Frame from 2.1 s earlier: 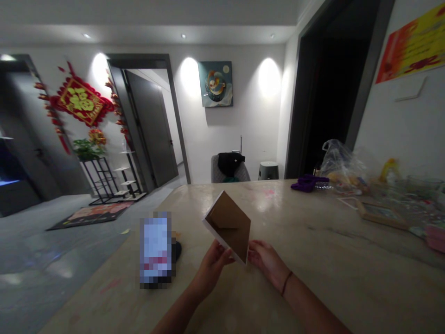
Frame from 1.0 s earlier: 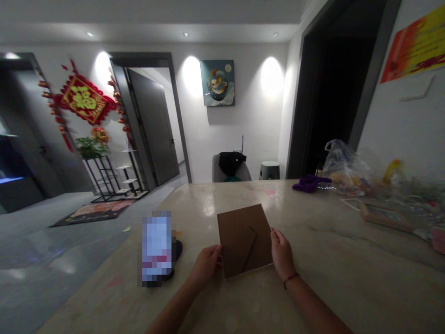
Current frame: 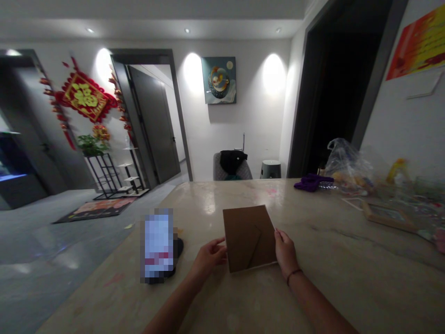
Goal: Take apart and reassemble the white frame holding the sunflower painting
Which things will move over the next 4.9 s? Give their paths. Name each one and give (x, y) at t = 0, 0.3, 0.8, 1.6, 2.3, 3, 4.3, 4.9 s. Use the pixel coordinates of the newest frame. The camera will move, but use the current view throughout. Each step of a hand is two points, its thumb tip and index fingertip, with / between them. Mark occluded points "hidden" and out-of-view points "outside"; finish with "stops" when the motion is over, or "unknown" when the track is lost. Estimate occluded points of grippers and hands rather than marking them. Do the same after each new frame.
white square picture frame: (250, 239) (252, 235) (245, 240) (247, 238) (262, 235) (254, 254) (245, 245) (239, 249)
brown backing board with stand: (250, 238) (252, 234) (244, 239) (240, 240) (243, 237) (245, 235) (301, 239) (301, 239)
sunflower painting with white back: hidden hidden hidden (264, 223) (263, 233) hidden (245, 243) (241, 244)
left hand: (232, 250)/(230, 238) (234, 254)/(229, 233) (220, 238)/(218, 242) (217, 236)/(215, 243) unknown
right hand: (276, 230)/(271, 231) (277, 230)/(273, 230) (272, 231)/(268, 227) (272, 229)/(268, 227) (285, 232)/(279, 237) (271, 229)/(267, 225) (264, 244)/(262, 237) (258, 246)/(259, 238)

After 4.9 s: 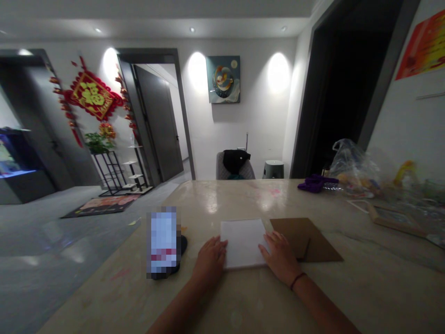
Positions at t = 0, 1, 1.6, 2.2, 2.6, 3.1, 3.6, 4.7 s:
sunflower painting with white back: (244, 243) (237, 240) (239, 237) (240, 230) (240, 226) (237, 227) (247, 215) (244, 228)
left hand: (223, 250)/(226, 242) (225, 244)/(217, 236) (222, 232)/(222, 240) (223, 233)/(215, 222) (221, 234)/(214, 224) (225, 240)/(222, 234) (233, 239)/(230, 230) (226, 236)/(227, 236)
right hand: (261, 245)/(262, 238) (245, 268)/(251, 241) (262, 240)/(251, 229) (266, 237)/(260, 221) (266, 229)/(264, 228) (257, 242)/(252, 231) (265, 238)/(256, 234) (263, 236)/(257, 229)

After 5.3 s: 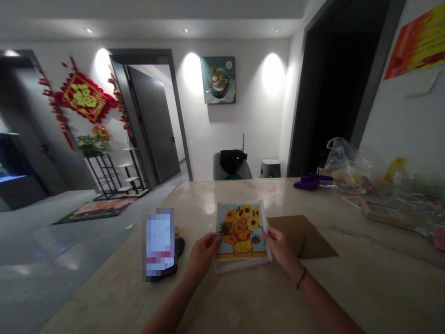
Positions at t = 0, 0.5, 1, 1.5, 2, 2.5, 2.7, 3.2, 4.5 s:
brown backing board with stand: (301, 237) (301, 237) (301, 237) (301, 237) (301, 235) (279, 224) (262, 209) (231, 221) (249, 238)
sunflower painting with white back: (241, 231) (244, 241) (240, 244) (237, 243) (236, 241) (238, 246) (238, 246) (238, 246) (221, 244)
left hand: (221, 238)/(223, 237) (219, 249)/(217, 240) (217, 247)/(217, 240) (216, 247)/(215, 241) (213, 245)/(211, 239) (216, 240)/(214, 235) (228, 240)/(227, 233) (215, 229)/(222, 231) (219, 247)/(218, 247)
right hand: (261, 231)/(258, 234) (265, 231)/(261, 231) (260, 243)/(260, 236) (252, 250)/(253, 233) (280, 246)/(290, 234) (278, 222)/(277, 217) (265, 229)/(263, 217) (259, 232)/(260, 219) (268, 234)/(267, 225)

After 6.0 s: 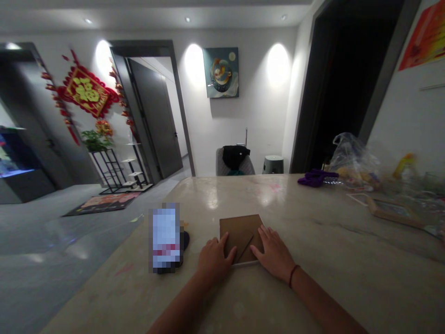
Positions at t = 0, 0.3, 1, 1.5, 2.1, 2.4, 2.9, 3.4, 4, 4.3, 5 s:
white square picture frame: (243, 241) (246, 238) (246, 225) (246, 225) (248, 225) (248, 224) (255, 219) (251, 213) (243, 228) (243, 226) (244, 224)
brown backing board with stand: (243, 238) (246, 236) (246, 223) (246, 224) (247, 224) (247, 223) (253, 216) (254, 222) hidden hidden hidden
left hand: (234, 247)/(227, 234) (236, 247)/(226, 232) (229, 239)/(220, 218) (214, 239)/(206, 214) (232, 247)/(234, 238) (233, 247)/(235, 238) (244, 254)/(245, 240) (221, 224)/(230, 223) (223, 237)/(219, 231) (228, 245)/(220, 236) unknown
right hand: (252, 246)/(259, 229) (257, 244)/(262, 224) (266, 235)/(269, 214) (288, 238)/(284, 212) (274, 228)/(265, 225) (270, 231)/(271, 225) (261, 227)/(263, 228) (256, 235)/(252, 216) (256, 247)/(255, 234) (258, 245)/(258, 235) (279, 217)/(282, 247)

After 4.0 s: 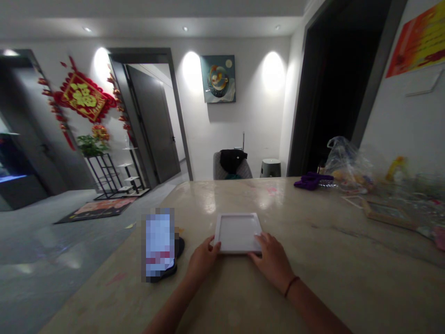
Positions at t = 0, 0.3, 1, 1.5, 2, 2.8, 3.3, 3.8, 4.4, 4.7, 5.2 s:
white square picture frame: (239, 233) (239, 231) (240, 230) (240, 231) (247, 232) (237, 231) (240, 223) (243, 222) (248, 237) (248, 246) (249, 244)
brown backing board with stand: hidden hidden hidden hidden hidden (251, 255) (253, 252) (249, 225) (248, 237) (248, 245) (248, 243)
right hand: (252, 253)/(252, 239) (255, 251)/(254, 240) (274, 222)/(278, 252) (263, 234)/(265, 246) (265, 236)/(265, 233) (261, 231)/(258, 238) (266, 233)/(265, 234) (252, 236)/(247, 239) (269, 226)/(268, 225) (262, 232)/(264, 221) (233, 285)/(239, 238)

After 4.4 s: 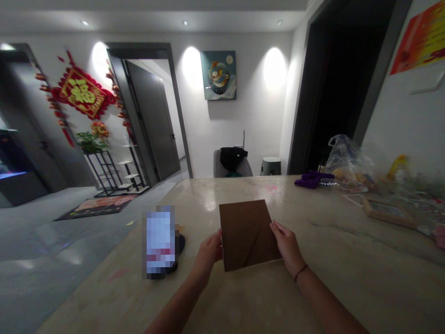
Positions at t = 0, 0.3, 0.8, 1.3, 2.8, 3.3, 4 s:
white square picture frame: (249, 235) (249, 244) (249, 241) (249, 242) (244, 250) (262, 241) (242, 247)
brown backing board with stand: (248, 235) (248, 243) (248, 240) (248, 240) (241, 247) (231, 243) (232, 236)
sunflower painting with white back: hidden hidden hidden hidden hidden (266, 239) (242, 261)
left hand: (221, 230)/(231, 236) (230, 241)/(235, 246) (227, 242)/(233, 249) (228, 241)/(233, 245) (219, 238)/(214, 248) (212, 235)/(208, 244) (210, 233)/(211, 240)
right hand: (270, 224)/(268, 222) (263, 229)/(265, 219) (233, 282)/(239, 236) (233, 276)/(240, 234) (267, 239)/(261, 234) (287, 234)/(282, 234) (265, 230)/(263, 239)

